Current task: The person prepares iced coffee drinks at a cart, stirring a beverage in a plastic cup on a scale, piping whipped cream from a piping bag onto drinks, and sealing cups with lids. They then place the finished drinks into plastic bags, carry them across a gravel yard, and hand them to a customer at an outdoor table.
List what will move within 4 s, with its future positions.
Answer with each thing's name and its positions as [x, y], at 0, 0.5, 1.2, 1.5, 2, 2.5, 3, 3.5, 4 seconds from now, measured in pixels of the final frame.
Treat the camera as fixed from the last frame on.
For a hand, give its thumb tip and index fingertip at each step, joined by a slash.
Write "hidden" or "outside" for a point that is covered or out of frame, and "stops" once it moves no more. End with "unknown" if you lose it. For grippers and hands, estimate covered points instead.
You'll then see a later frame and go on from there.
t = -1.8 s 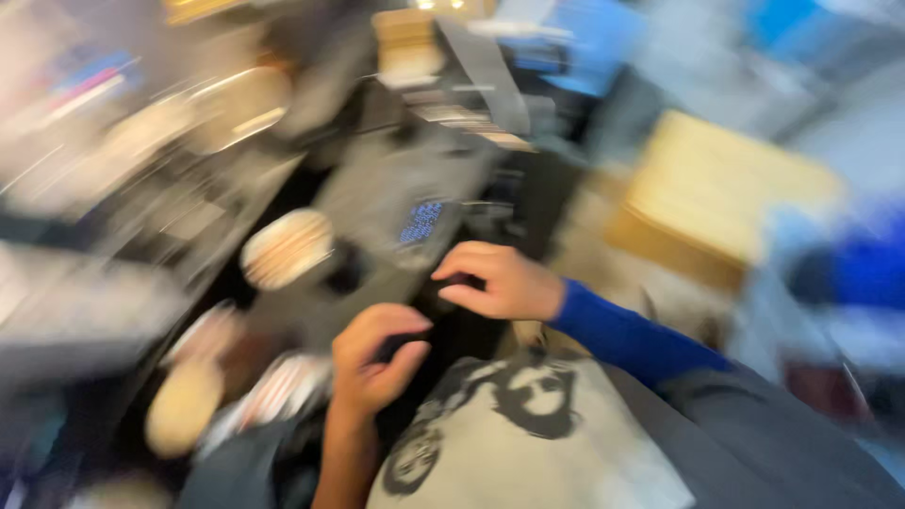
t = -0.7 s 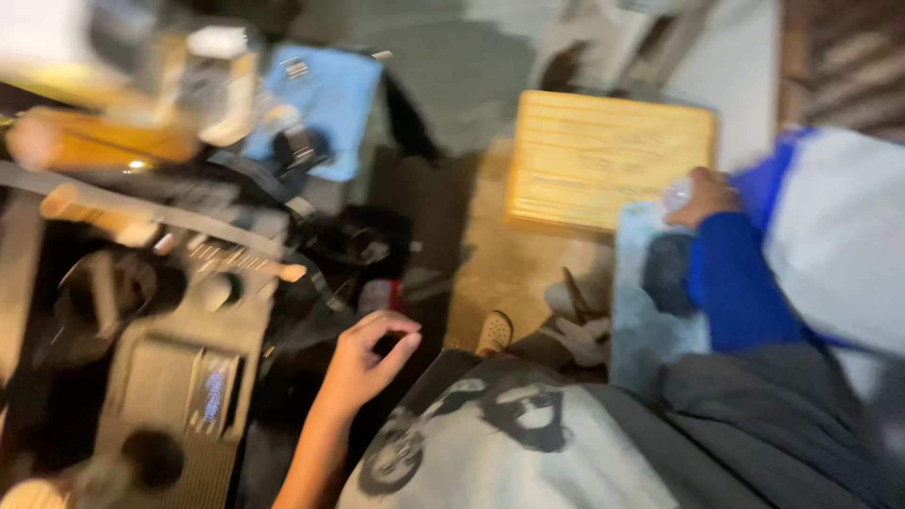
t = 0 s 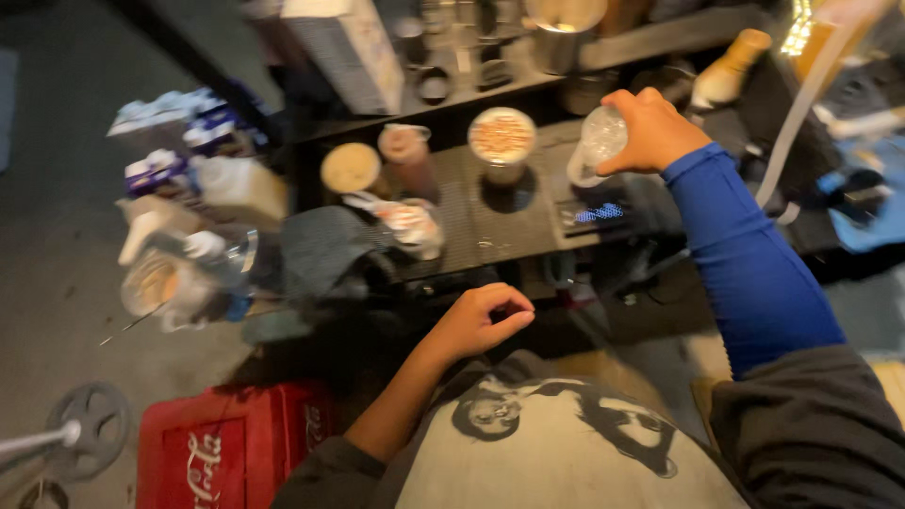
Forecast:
plastic measuring pitcher: [158, 287] [158, 287] [150, 327] [100, 437] [351, 342] [495, 221] [508, 228] [504, 227] [498, 221]
long metal bar spoon: [130, 324] [130, 324] [111, 374] [60, 476] [279, 423] [417, 297] [533, 190] [536, 191] [545, 165]
left hand: [529, 319]/[527, 311] [183, 342]/[185, 347] [157, 359]/[166, 354] [75, 503]/[93, 494] [321, 402]/[310, 366] [477, 274]/[473, 275] [485, 263]/[489, 273] stops

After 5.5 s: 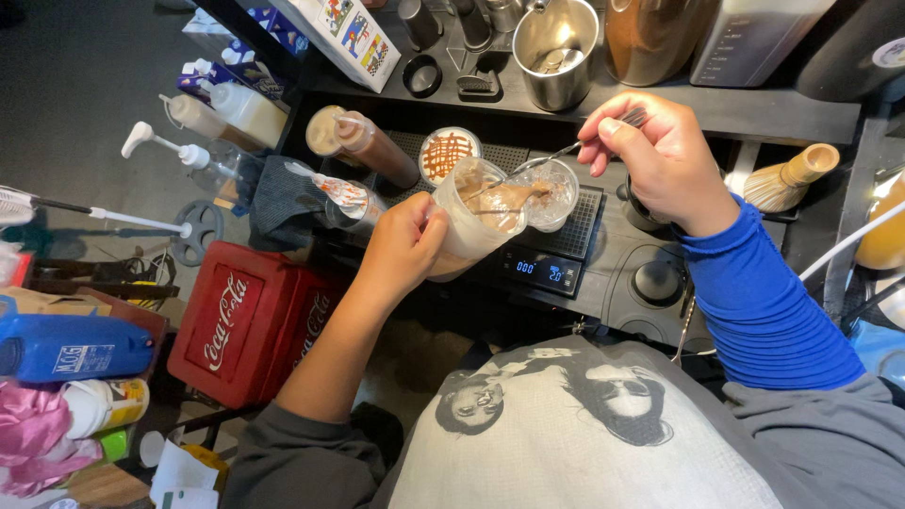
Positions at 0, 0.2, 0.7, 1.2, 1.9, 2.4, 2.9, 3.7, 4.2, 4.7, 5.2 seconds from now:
long metal bar spoon: [557, 154] [559, 151] [563, 148] [563, 146] [565, 149] [566, 147] [567, 147] [574, 142] [574, 144] [578, 150] [581, 156]
left hand: [444, 212]/[437, 225] [443, 210]/[435, 224] [444, 207]/[434, 221] [444, 206]/[433, 219] [443, 204]/[427, 220] [441, 200]/[423, 217] [441, 199]/[423, 216] [439, 189]/[420, 207] [442, 192]/[426, 207] [441, 198]/[424, 215] [441, 205]/[431, 223]
right hand: [604, 126]/[589, 135] [606, 124]/[591, 133] [614, 114]/[596, 126] [619, 112]/[602, 122] [623, 114]/[607, 122] [629, 111]/[614, 118] [633, 109]/[617, 116] [643, 106]/[625, 113] [647, 107]/[628, 112] [651, 109]/[634, 116] [655, 115]/[634, 128]

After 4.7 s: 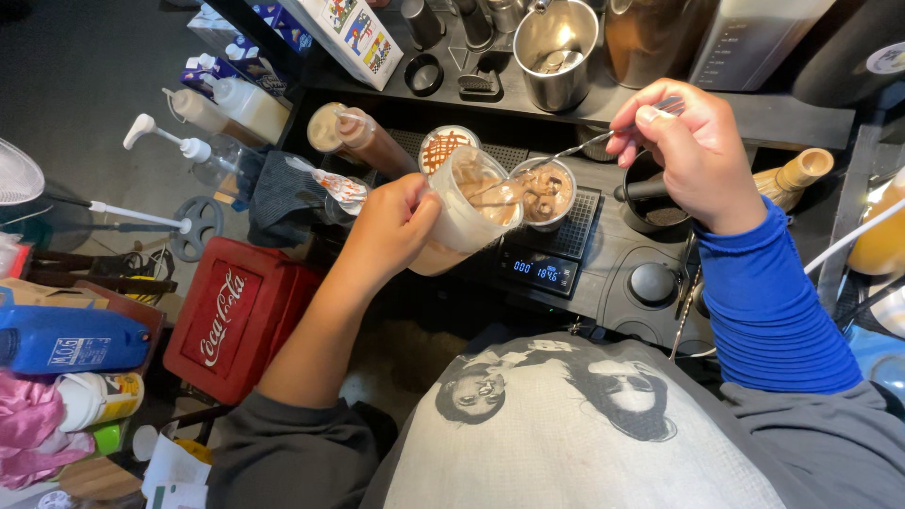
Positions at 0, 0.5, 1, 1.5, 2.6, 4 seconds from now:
plastic measuring pitcher: [471, 206] [477, 208] [477, 204] [465, 228] [244, 186] [188, 164]
long metal bar spoon: [570, 151] [578, 155] [582, 157] [496, 212] [231, 188] [155, 183]
whipped cream piping bag: [339, 189] [339, 189] [339, 189] [339, 189] [339, 189] [363, 222]
left hand: [437, 197]/[420, 214] [437, 204]/[427, 222] [436, 197]/[429, 215] [404, 256]/[411, 270] [221, 222]/[233, 225] [292, 249]/[306, 224]
right hand: [645, 113]/[628, 119] [648, 119]/[627, 131] [657, 118]/[636, 131] [515, 216]/[514, 215] [297, 271]/[304, 247] [263, 231]/[252, 206]

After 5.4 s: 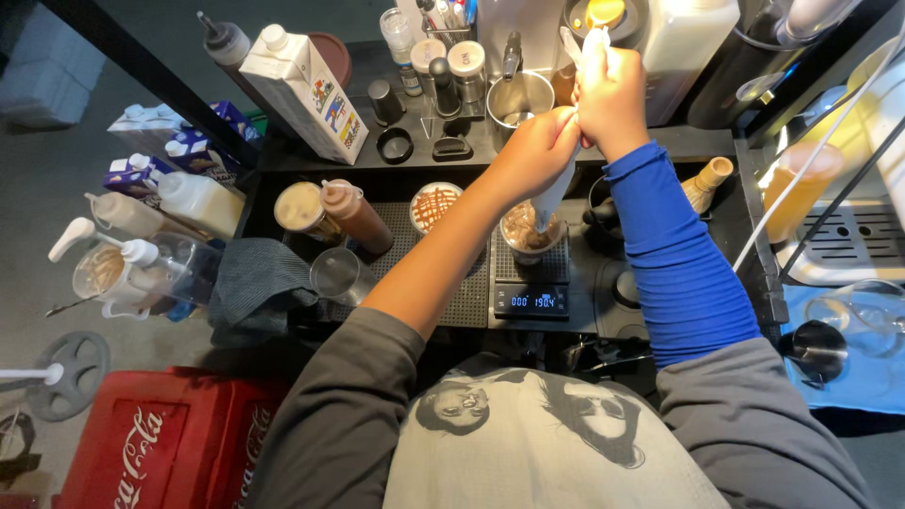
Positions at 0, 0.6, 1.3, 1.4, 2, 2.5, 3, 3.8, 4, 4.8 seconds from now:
whipped cream piping bag: [566, 153] [592, 78] [602, 97] [601, 97] [603, 94] [613, 106] [563, 184] [486, 232] [477, 237] [492, 241]
left hand: [579, 122]/[584, 137] [585, 116]/[575, 116] [596, 111]/[583, 117] [596, 112]/[581, 117] [597, 110]/[584, 118] [596, 134]/[585, 137] [456, 176]/[442, 155] [360, 311]/[349, 303] [337, 305]/[329, 300] [330, 314]/[331, 309]
right hand: [593, 35]/[583, 85] [606, 27]/[591, 65] [613, 34]/[613, 65] [613, 35]/[613, 67] [615, 34]/[617, 59] [613, 86]/[585, 86] [601, 128]/[550, 134] [507, 176]/[463, 185] [502, 181]/[459, 188] [531, 186]/[480, 190]

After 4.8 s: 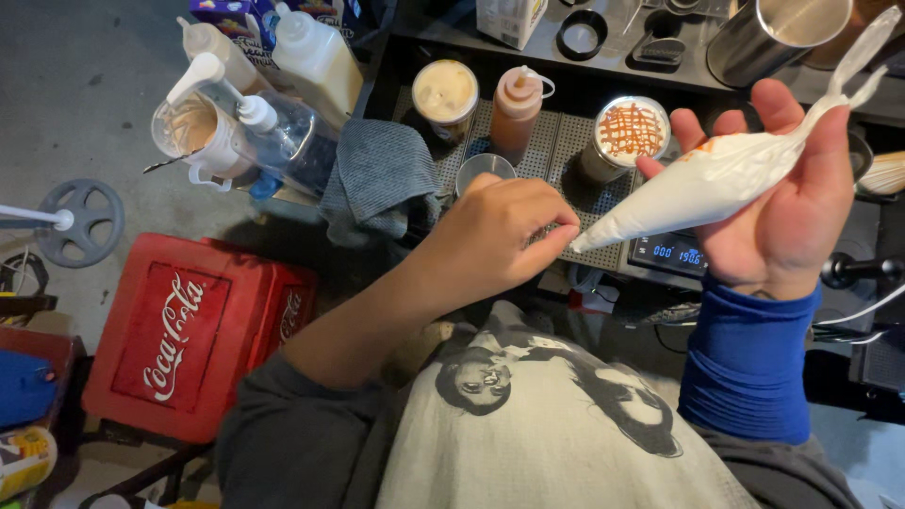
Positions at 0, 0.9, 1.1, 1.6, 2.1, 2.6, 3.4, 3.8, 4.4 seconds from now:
whipped cream piping bag: [703, 181] [737, 182] [765, 188] [898, 154] [885, 119] [847, 111] [821, 129] stops
left hand: [565, 242]/[560, 235] [393, 149]/[381, 152] [373, 191]/[359, 194] [516, 231]/[498, 212] [863, 160]/[869, 101] [826, 153]/[820, 102] [832, 153]/[777, 136] stops
right hand: [848, 127]/[774, 118] [848, 146]/[806, 136] [861, 165]/[843, 145] outside outside outside/[858, 54] [872, 83]/[833, 112] [881, 79]/[826, 118] [865, 84]/[825, 112]

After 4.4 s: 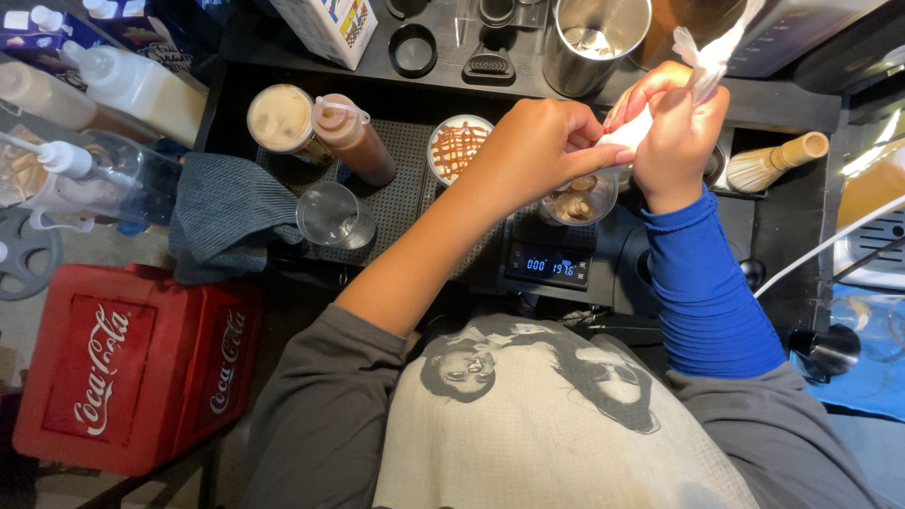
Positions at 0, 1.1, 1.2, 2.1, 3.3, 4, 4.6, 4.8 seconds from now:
whipped cream piping bag: [631, 133] [646, 160] [641, 160] [640, 143] [366, 173] [339, 223] hidden hidden
left hand: [629, 162]/[595, 145] [645, 187]/[613, 178] [637, 187]/[607, 178] [637, 168]/[607, 166] [250, 253]/[261, 256] [328, 283]/[277, 219] [335, 393]/[330, 399] [341, 435]/[343, 446]
right hand: [667, 88]/[639, 118] [687, 110]/[663, 127] [680, 109]/[655, 129] [678, 98]/[652, 116] [365, 125]/[372, 151] [332, 222]/[342, 210] [282, 291]/[265, 257] [300, 358]/[299, 356]

